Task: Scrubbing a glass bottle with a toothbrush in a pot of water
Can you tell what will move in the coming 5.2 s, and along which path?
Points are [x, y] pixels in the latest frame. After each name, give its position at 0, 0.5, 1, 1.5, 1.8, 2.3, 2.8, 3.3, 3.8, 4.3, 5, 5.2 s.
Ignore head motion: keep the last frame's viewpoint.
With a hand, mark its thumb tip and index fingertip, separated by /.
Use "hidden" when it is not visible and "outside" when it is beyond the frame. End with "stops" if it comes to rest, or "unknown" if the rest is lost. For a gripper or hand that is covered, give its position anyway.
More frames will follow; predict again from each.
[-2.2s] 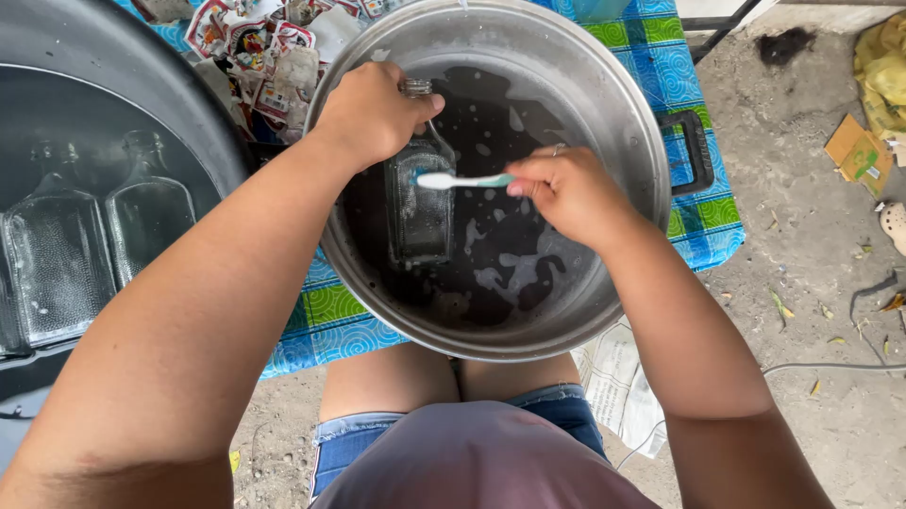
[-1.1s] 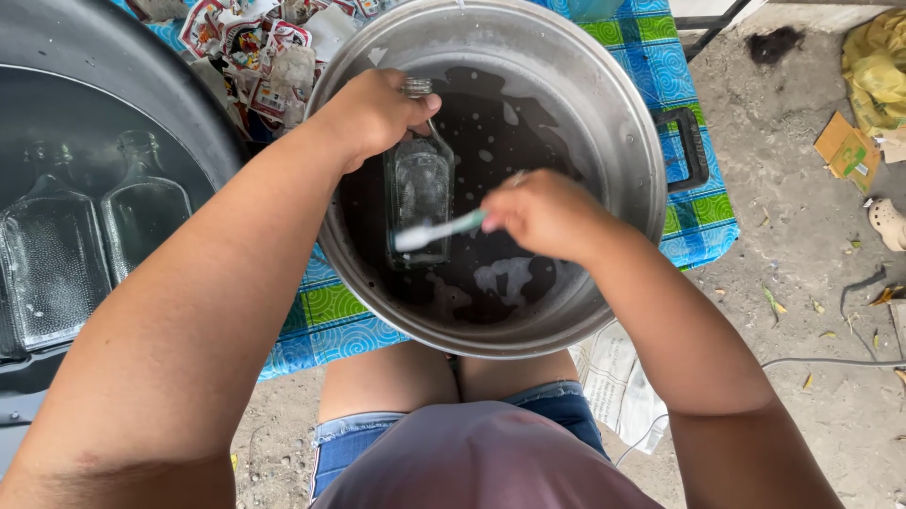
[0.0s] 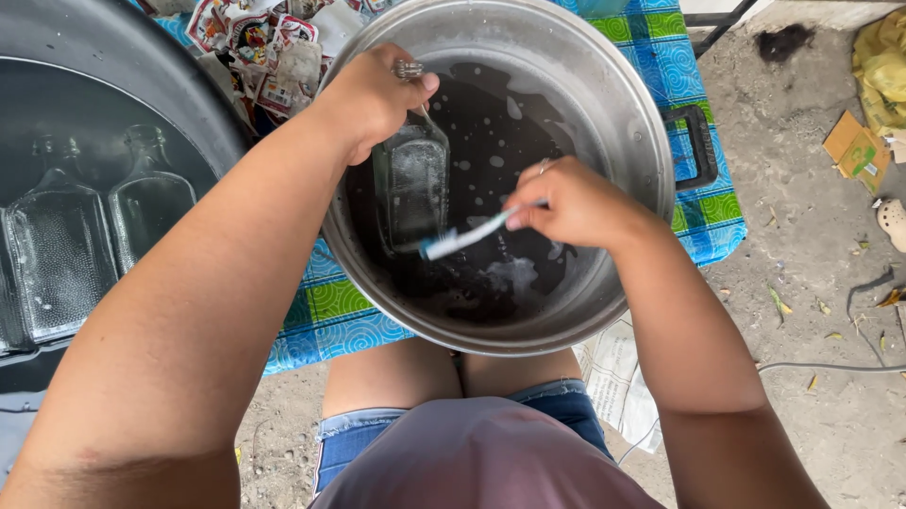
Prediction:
clear glass bottle: [412, 174] [422, 182] [423, 176] [418, 173] [419, 174] [419, 173] [423, 176] [418, 168] [426, 161] [432, 171] [431, 170] [426, 166]
white and teal toothbrush: [478, 232] [472, 171] [463, 243] [475, 188] [468, 216] [470, 186] [465, 248] [477, 175] [477, 189] [476, 185] [492, 247] [490, 252]
left hand: [430, 78]/[420, 76] [433, 96]/[438, 102] [431, 90]/[432, 97] [432, 95]/[425, 97] [427, 95]/[430, 95] [431, 91]/[434, 101] [442, 98]/[437, 97] [436, 84]/[434, 74] [432, 84]/[439, 78] [439, 92]/[427, 91] [439, 84]/[441, 75] [432, 84]/[435, 76]
right hand: [517, 224]/[505, 215] [508, 177]/[508, 171] [510, 233]/[495, 231] [516, 193]/[512, 183] [517, 209]/[504, 211] [509, 193]/[504, 192] [503, 238]/[500, 234] [520, 181]/[512, 174] [526, 187]/[515, 192] [520, 186]/[512, 187] [529, 236]/[522, 231] [529, 237]/[519, 230]

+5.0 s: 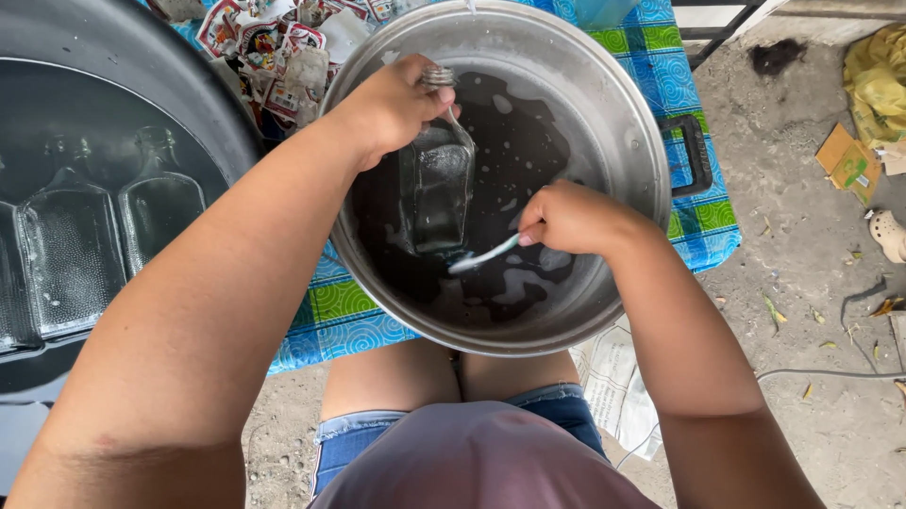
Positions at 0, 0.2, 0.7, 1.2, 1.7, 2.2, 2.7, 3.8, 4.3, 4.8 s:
white and teal toothbrush: [495, 252] [493, 257] [479, 199] [470, 212] [476, 245] [498, 176] [490, 227] [482, 194] [480, 205] [490, 173]
left hand: [446, 93]/[447, 84] [439, 92]/[441, 85] [441, 95]/[448, 87] [453, 108]/[450, 86] [443, 95]/[445, 100] [456, 108]/[456, 90] [452, 105]/[455, 102] [464, 116]/[466, 102] [448, 103]/[450, 99] [440, 82]/[451, 95]
right hand: [532, 241]/[524, 237] [531, 242]/[522, 235] [527, 192]/[514, 195] [516, 203]/[502, 205] [522, 231]/[506, 230] [540, 178]/[531, 168] [534, 218]/[525, 213] [529, 188]/[523, 191] [522, 200]/[515, 202] [532, 182]/[528, 177]

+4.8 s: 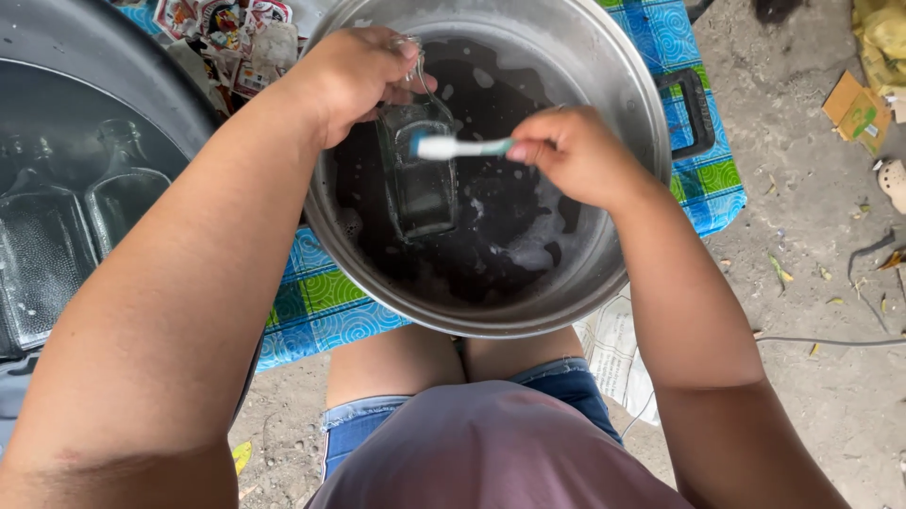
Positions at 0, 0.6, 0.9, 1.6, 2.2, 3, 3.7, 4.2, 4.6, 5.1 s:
clear glass bottle: [418, 154] [420, 157] [419, 156] [404, 157] [405, 160] [405, 169] [404, 161] stops
white and teal toothbrush: [473, 147] [462, 204] [459, 209] [469, 222] [469, 151] [449, 159] [488, 246] [456, 200] [451, 147] [455, 232]
left hand: [411, 50]/[425, 64] [413, 83]/[431, 69] [415, 73]/[423, 72] [408, 71]/[402, 63] [416, 67]/[402, 59] [417, 79]/[399, 66] [392, 78]/[388, 70] [411, 86]/[412, 69] [417, 91]/[412, 63] [415, 77]/[413, 65]
right hand: [518, 154]/[513, 150] [511, 190]/[498, 192] [500, 199]/[495, 197] [511, 209]/[501, 204] [508, 159]/[506, 151] [492, 169]/[488, 159] [536, 222]/[519, 225] [504, 188]/[490, 189] [504, 154]/[485, 140] [503, 217]/[489, 215]

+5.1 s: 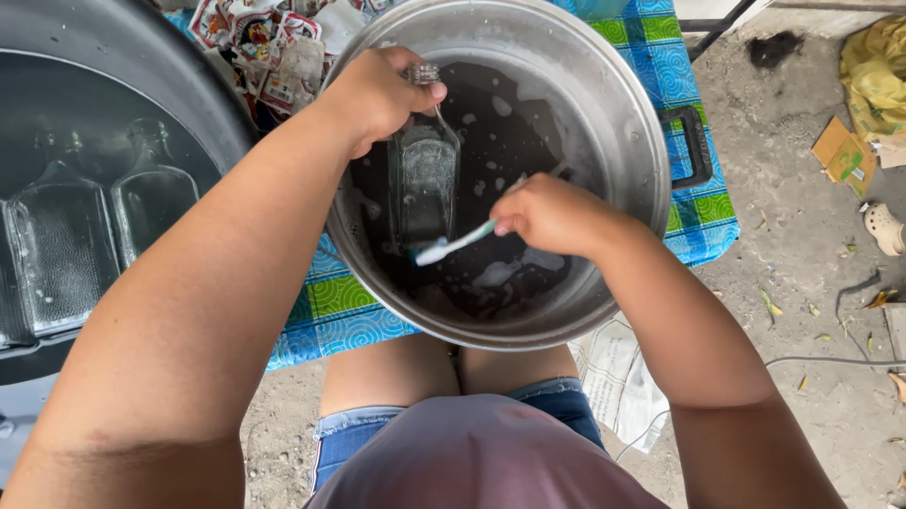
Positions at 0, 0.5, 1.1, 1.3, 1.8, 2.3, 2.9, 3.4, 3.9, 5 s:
white and teal toothbrush: [464, 242] [476, 176] [462, 194] [466, 218] [484, 248] [473, 209] [462, 224] [472, 179] [467, 249] [476, 192]
left hand: [436, 92]/[434, 81] [435, 98]/[434, 86] [430, 85]/[425, 100] [440, 85]/[424, 103] [439, 101]/[434, 90] [438, 89]/[431, 82] [436, 95]/[424, 76] [440, 101]/[447, 98] [439, 105]/[446, 94] [435, 87]/[441, 80]
right hand: [512, 229]/[498, 227] [521, 182]/[513, 178] [507, 194]/[499, 196] [517, 206]/[497, 211] [527, 236]/[517, 230] [519, 206]/[509, 202] [516, 215]/[500, 213] [513, 183]/[507, 178] [508, 238]/[502, 230] [525, 186]/[509, 189]

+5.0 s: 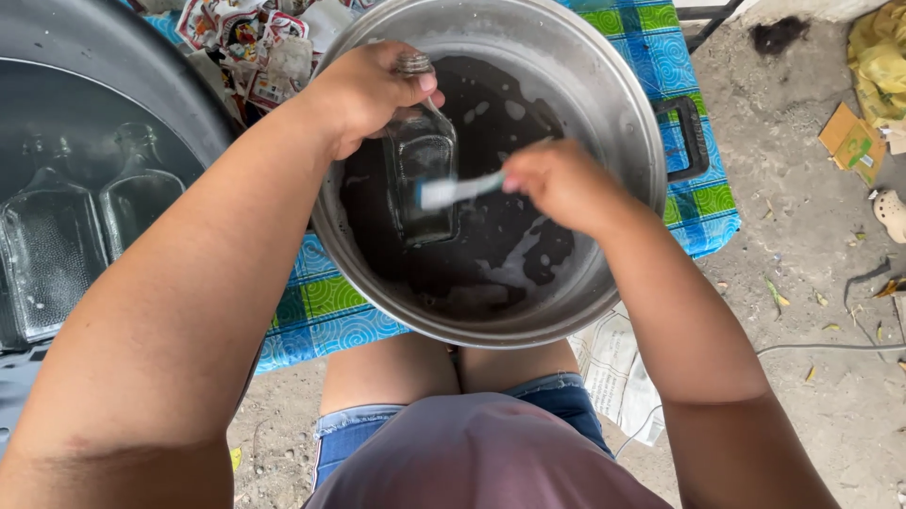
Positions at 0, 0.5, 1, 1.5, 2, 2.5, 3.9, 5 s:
clear glass bottle: [420, 164] [422, 166] [417, 161] [424, 156] [412, 153] [424, 153] [416, 156] [451, 132]
white and teal toothbrush: [473, 187] [448, 193] [495, 247] [463, 213] [473, 235] [501, 225] [510, 182] [530, 111]
left hand: [428, 81]/[434, 75] [434, 91]/[439, 73] [424, 80]/[409, 58] [434, 81]/[416, 52] [394, 48]/[388, 50] [373, 44]/[386, 59] [383, 29]/[392, 44] [450, 128]/[486, 87]
right hand: [522, 180]/[505, 183] [502, 186]/[489, 189] [530, 232]/[523, 229] [519, 198]/[502, 202] [515, 220]/[506, 210] [526, 217]/[522, 203] [534, 187]/[531, 174] [569, 114]/[570, 108]

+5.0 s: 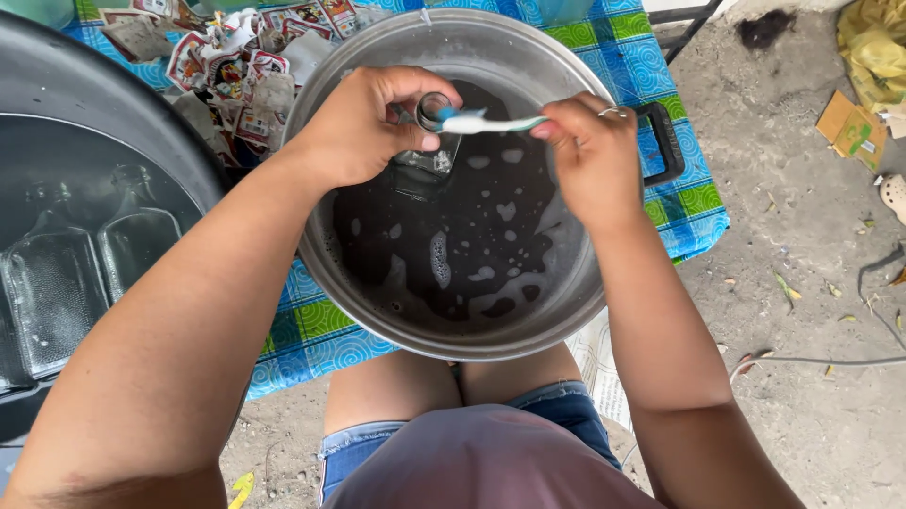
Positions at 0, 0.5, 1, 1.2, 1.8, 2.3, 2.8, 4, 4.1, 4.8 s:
white and teal toothbrush: [503, 126] [488, 136] [487, 143] [497, 138] [486, 166] [463, 192] [481, 165] [474, 176] [495, 150] [485, 168]
left hand: [425, 148]/[456, 107] [428, 151]/[461, 109] [435, 163]/[465, 116] [420, 155]/[463, 107] [403, 154]/[465, 104] [455, 161]/[463, 113] [446, 145]/[457, 111] [436, 149]/[457, 116] [443, 144]/[459, 113] [445, 149]/[461, 117]
right hand: [540, 126]/[540, 121] [521, 135]/[527, 130] [523, 141]/[528, 133] [533, 135]/[533, 128] [527, 161]/[523, 151] [504, 189]/[501, 183] [519, 167]/[517, 158] [513, 181]/[516, 165] [519, 161]/[527, 151] [520, 155]/[516, 158]

